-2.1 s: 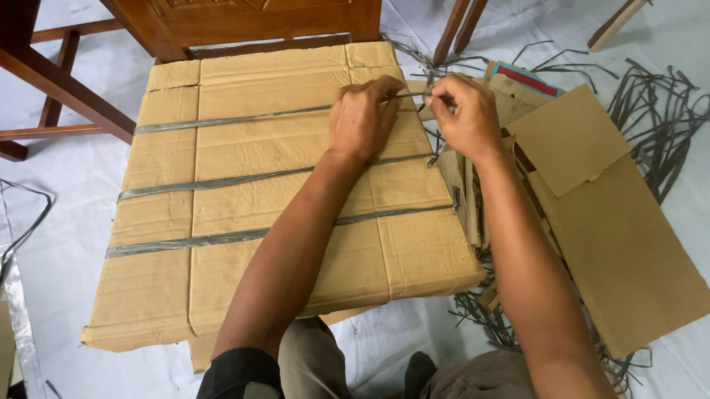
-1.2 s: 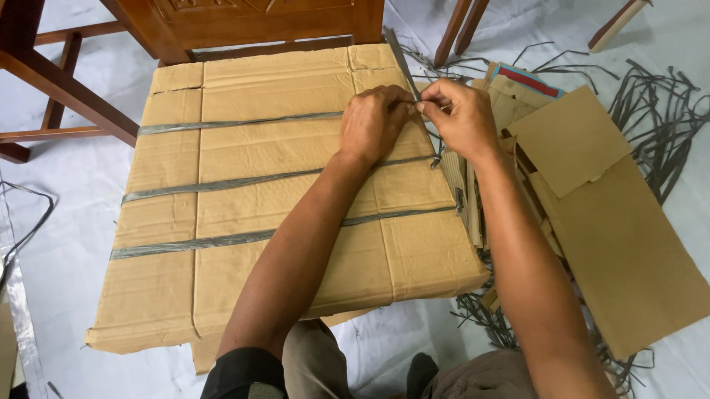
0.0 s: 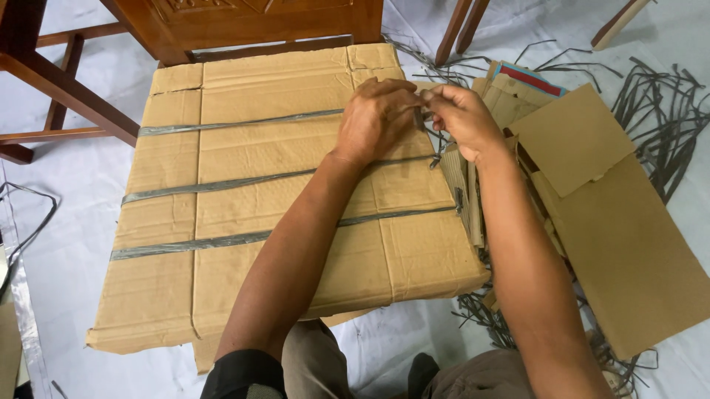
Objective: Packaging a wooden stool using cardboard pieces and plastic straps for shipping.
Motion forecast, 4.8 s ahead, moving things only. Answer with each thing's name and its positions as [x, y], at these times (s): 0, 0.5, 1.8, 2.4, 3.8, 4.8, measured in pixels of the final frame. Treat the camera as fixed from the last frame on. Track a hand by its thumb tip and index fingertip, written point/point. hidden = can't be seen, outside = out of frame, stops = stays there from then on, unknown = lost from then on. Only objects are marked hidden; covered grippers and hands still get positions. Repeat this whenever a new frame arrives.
left hand: [414, 112]/[416, 109] [394, 101]/[387, 101] [414, 107]/[413, 106] [404, 117]/[418, 104] [405, 112]/[411, 109] [404, 114]/[408, 108]
right hand: [426, 98]/[421, 104] [435, 103]/[430, 103] [425, 112]/[418, 110] [418, 113]/[417, 117] [421, 115]/[418, 109] [429, 120]/[428, 110]

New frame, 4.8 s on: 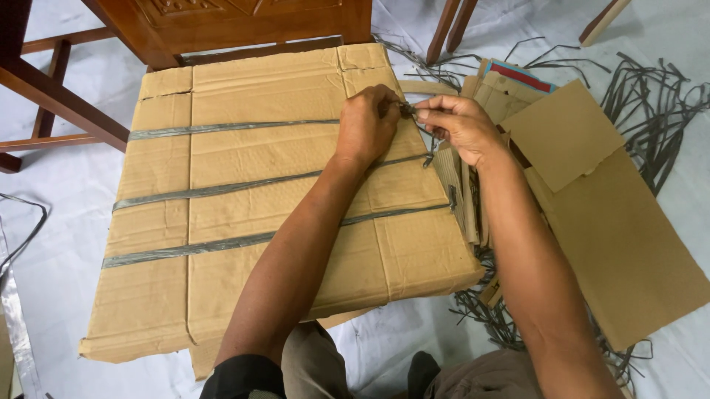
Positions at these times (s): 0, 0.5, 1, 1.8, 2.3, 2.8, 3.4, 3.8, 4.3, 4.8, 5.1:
grey plastic strap: [295, 122] [295, 124] [298, 121] [293, 78] stops
thin dark plastic strap: hidden hidden hidden hidden hidden hidden hidden hidden [483, 286] [443, 308] [477, 307]
left hand: [394, 110]/[398, 103] [386, 110]/[386, 105] [392, 116]/[399, 108] [407, 89]/[413, 79] [496, 320]/[491, 315] [408, 312]/[412, 298] [411, 319]/[412, 304] [409, 317]/[410, 304] [419, 304]/[420, 296] [428, 305]/[437, 305] [457, 310]/[464, 300]
right hand: [419, 116]/[418, 106] [425, 125]/[424, 116] [436, 134]/[434, 124] [454, 176]/[446, 165] [445, 260]/[445, 251] [440, 303]/[438, 302] [523, 291]/[523, 290] [521, 292]/[532, 289] [490, 284]/[488, 276] [456, 287]/[457, 288] [521, 280]/[523, 282]

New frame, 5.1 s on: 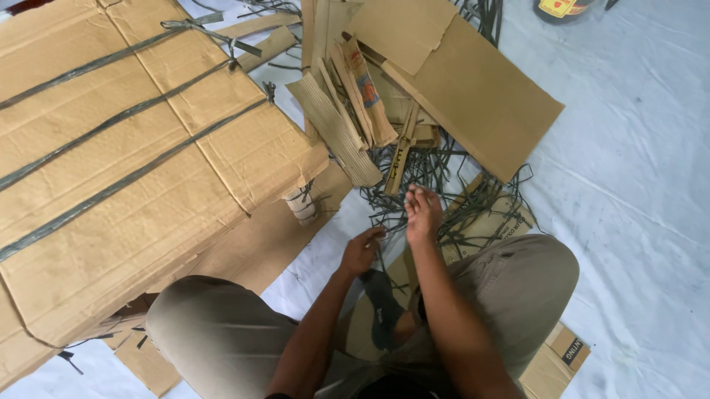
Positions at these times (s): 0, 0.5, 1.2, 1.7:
thin dark plastic strap: [393, 228] [353, 227] [312, 236] [274, 278]
left hand: [377, 239]/[381, 228] [357, 222]/[352, 204] [241, 263]/[240, 256] [53, 377]/[67, 364]
right hand: [418, 189]/[421, 190] [355, 212]/[360, 212] [258, 262]/[252, 260] [185, 300]/[190, 302]

